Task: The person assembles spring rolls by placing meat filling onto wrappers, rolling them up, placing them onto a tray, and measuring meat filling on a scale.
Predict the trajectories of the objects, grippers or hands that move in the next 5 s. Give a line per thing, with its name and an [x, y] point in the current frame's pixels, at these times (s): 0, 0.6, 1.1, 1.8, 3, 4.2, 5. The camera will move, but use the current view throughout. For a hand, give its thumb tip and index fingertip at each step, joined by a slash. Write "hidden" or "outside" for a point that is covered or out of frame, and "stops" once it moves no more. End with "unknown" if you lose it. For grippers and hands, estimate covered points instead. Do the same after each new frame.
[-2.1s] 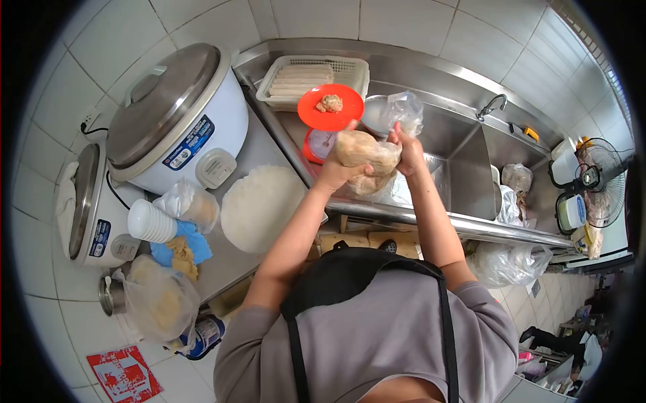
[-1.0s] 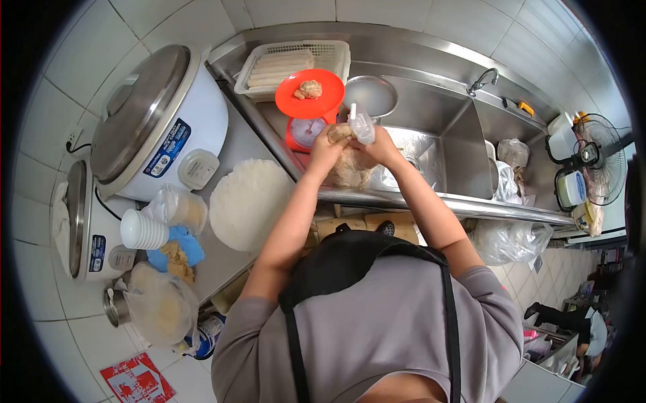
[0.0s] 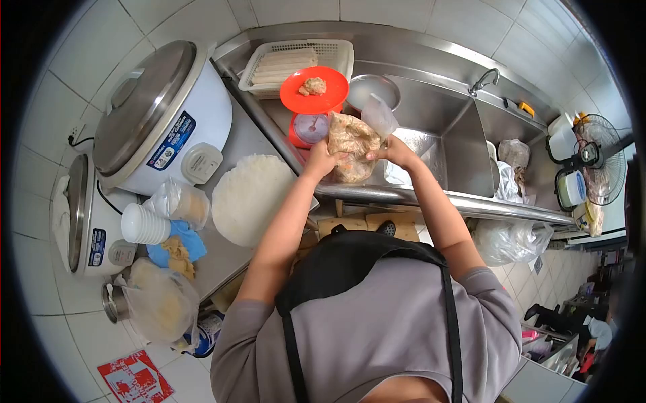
left hand: [347, 153]/[341, 137] [351, 150]/[346, 139] [356, 170]/[351, 146] [359, 166]/[355, 153] [332, 113]/[335, 126] [337, 87]/[346, 88] [343, 70]/[344, 75]
right hand: [366, 155]/[364, 135] [354, 154]/[354, 134] [364, 168]/[360, 146] [366, 164]/[366, 141] [355, 131]/[350, 124] [382, 182]/[383, 179] [380, 127]/[378, 124]

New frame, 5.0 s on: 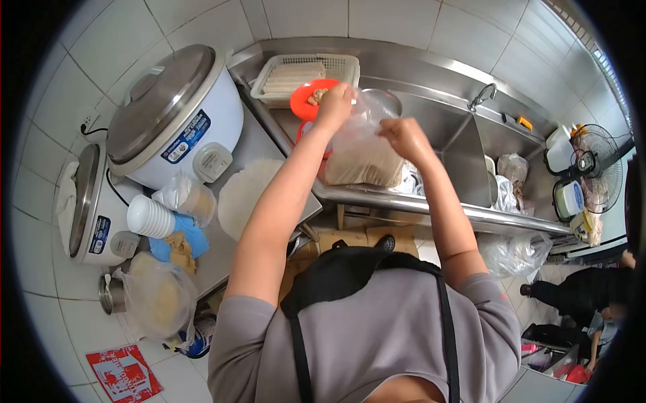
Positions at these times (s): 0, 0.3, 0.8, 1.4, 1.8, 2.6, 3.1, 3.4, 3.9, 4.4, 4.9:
clear plastic bag of meat filling: [363, 153] [357, 164] [367, 178] [364, 172] [358, 165] [369, 164] [356, 171] [358, 171] [358, 172] [368, 169] [369, 165]
left hand: [349, 81]/[351, 86] [354, 113]/[355, 115] [357, 172]/[357, 166] [340, 185]/[343, 153] [344, 181]/[340, 151] [343, 164]/[352, 145] [308, 180]/[308, 168] [316, 136]/[297, 124] [321, 142]/[293, 127] [329, 177]/[332, 170] [353, 175]/[348, 144]
right hand: [382, 134]/[380, 131] [366, 184]/[375, 180] [384, 184]/[381, 158] [387, 181]/[382, 165] [375, 160]/[367, 151] [377, 148]/[372, 139] [361, 173]/[357, 159] [362, 169]/[354, 155] [357, 165]/[358, 155] [364, 176]/[364, 162] [374, 165]/[368, 153]

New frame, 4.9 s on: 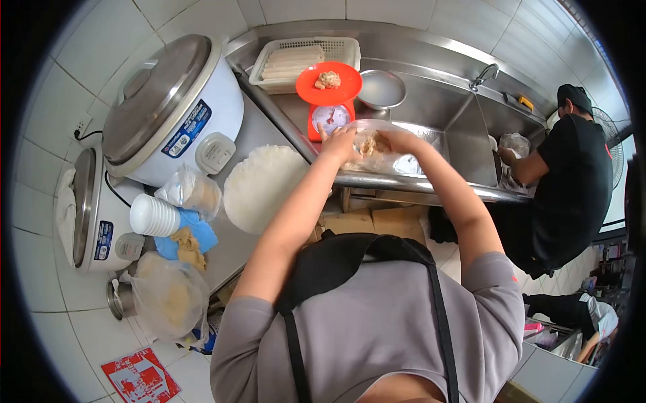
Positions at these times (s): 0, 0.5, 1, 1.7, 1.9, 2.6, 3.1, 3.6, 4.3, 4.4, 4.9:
left hand: [361, 158]/[354, 126] [362, 144]/[357, 140] [350, 162]/[349, 155] [356, 179]/[362, 169] [356, 180]/[357, 168] [354, 163]/[357, 151] [270, 175]/[272, 165] [226, 210]/[229, 199] [238, 185]/[242, 175] [241, 183]/[245, 173] [245, 178]/[249, 169]
right hand: [382, 147]/[375, 135] [391, 149]/[373, 130] [376, 162]/[363, 146] [366, 160]/[364, 149] [365, 161]/[363, 154] [373, 156]/[367, 140] [351, 77]/[350, 62] [322, 72]/[319, 66] [326, 64]/[329, 64] [329, 63]/[331, 61] [330, 46]/[331, 42]

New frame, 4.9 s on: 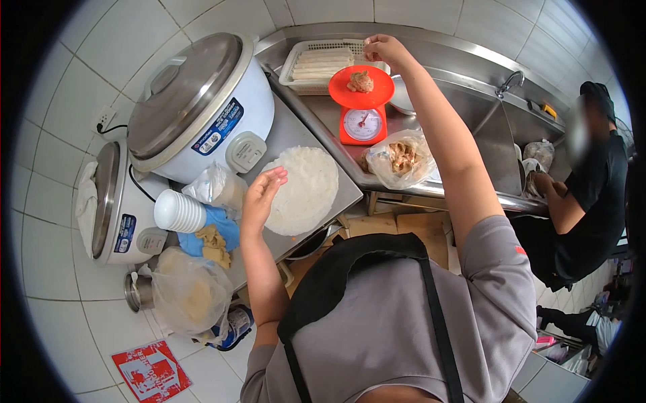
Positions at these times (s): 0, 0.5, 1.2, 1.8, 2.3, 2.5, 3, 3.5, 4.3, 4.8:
left hand: [278, 179]/[282, 170] [287, 176]/[292, 168] [292, 169]/[296, 162] [292, 167]/[296, 159] [300, 167]/[305, 160] [307, 165]/[312, 159] [295, 175]/[299, 167] [275, 193]/[279, 184] [275, 195]/[277, 187] [289, 181]/[294, 173]
right hand: [363, 49]/[364, 46] [369, 65]/[365, 60] [368, 73]/[372, 72] [378, 71]/[372, 66] [399, 161]/[400, 159] [394, 161]/[395, 156] [393, 112]/[395, 112] [380, 85]/[371, 83] [378, 87]/[379, 80] [399, 81]/[398, 77]

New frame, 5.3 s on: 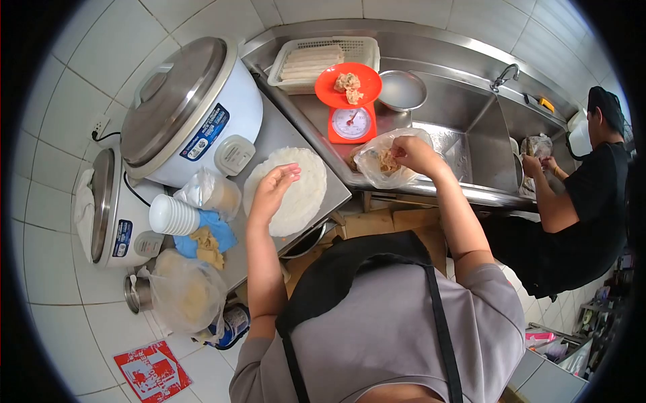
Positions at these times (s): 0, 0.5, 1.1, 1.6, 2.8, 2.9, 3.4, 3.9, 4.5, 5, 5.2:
portion of meat filling: [348, 84] [346, 84] [337, 85] [282, 183] [280, 188] [280, 189] [273, 198] [269, 207] [275, 196] [285, 184] [287, 180]
left hand: [292, 175]/[296, 167] [291, 183]/[294, 174] [264, 245]/[263, 236] [274, 205]/[266, 196] [285, 199]/[272, 186] [285, 202]/[274, 191] [274, 209]/[267, 200] [268, 213]/[260, 205] [271, 205]/[265, 200] [280, 188]/[279, 187] [284, 185]/[283, 183]
right hand: [400, 158]/[397, 153] [363, 96]/[347, 77] [341, 96]/[332, 92] [287, 181]/[266, 182] [290, 190]/[282, 182] [289, 195]/[282, 186] [279, 205]/[271, 197] [276, 208]/[271, 200] [280, 203]/[275, 194] [288, 193]/[282, 182] [290, 191]/[283, 180]

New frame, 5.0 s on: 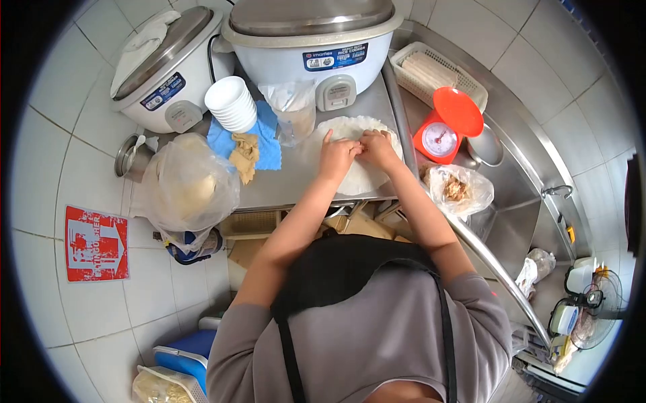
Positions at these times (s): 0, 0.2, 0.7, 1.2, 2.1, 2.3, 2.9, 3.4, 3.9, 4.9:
small piece of meat filling: hidden hidden hidden hidden hidden hidden [466, 181] [480, 182] [453, 135] hidden
left hand: [361, 149]/[360, 147] [364, 149]/[363, 147] [359, 158]/[360, 147] [373, 152]/[372, 148] [383, 137]/[379, 115] [409, 141]/[410, 123] [462, 183]/[469, 170] [462, 185]/[471, 168] [436, 158]/[440, 152] [376, 161]/[376, 146]
right hand: [358, 158]/[359, 146] [361, 158]/[362, 145] [369, 159]/[367, 149] [378, 158]/[377, 145] [451, 194]/[457, 188] [453, 192]/[457, 187] [466, 187]/[463, 185] [479, 182]/[477, 184] [458, 137]/[453, 137] [381, 158]/[378, 147]

